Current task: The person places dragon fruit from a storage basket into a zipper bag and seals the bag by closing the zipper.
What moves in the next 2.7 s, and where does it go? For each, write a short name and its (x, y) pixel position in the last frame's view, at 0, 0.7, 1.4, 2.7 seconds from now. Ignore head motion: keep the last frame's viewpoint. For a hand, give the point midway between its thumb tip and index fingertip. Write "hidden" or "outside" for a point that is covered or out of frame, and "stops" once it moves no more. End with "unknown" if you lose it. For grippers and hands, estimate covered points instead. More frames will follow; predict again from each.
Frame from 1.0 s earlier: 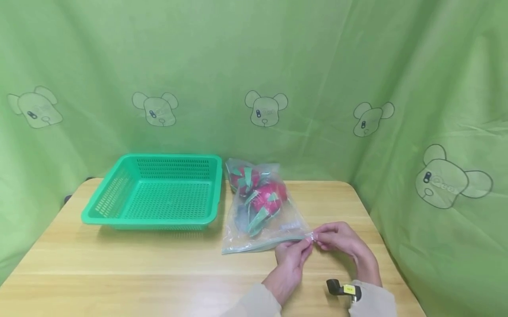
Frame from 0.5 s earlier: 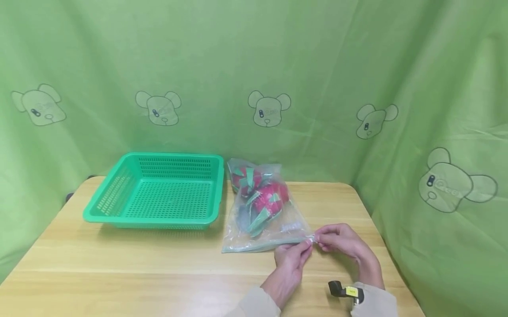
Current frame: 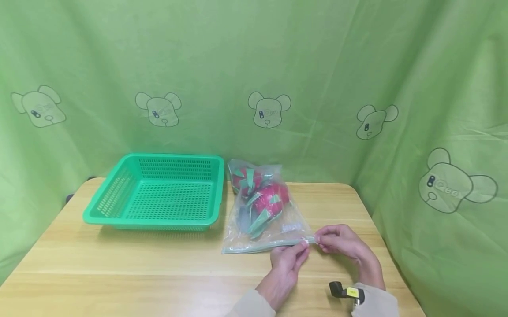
left hand: (315, 239) (299, 239) (278, 240) (239, 240)

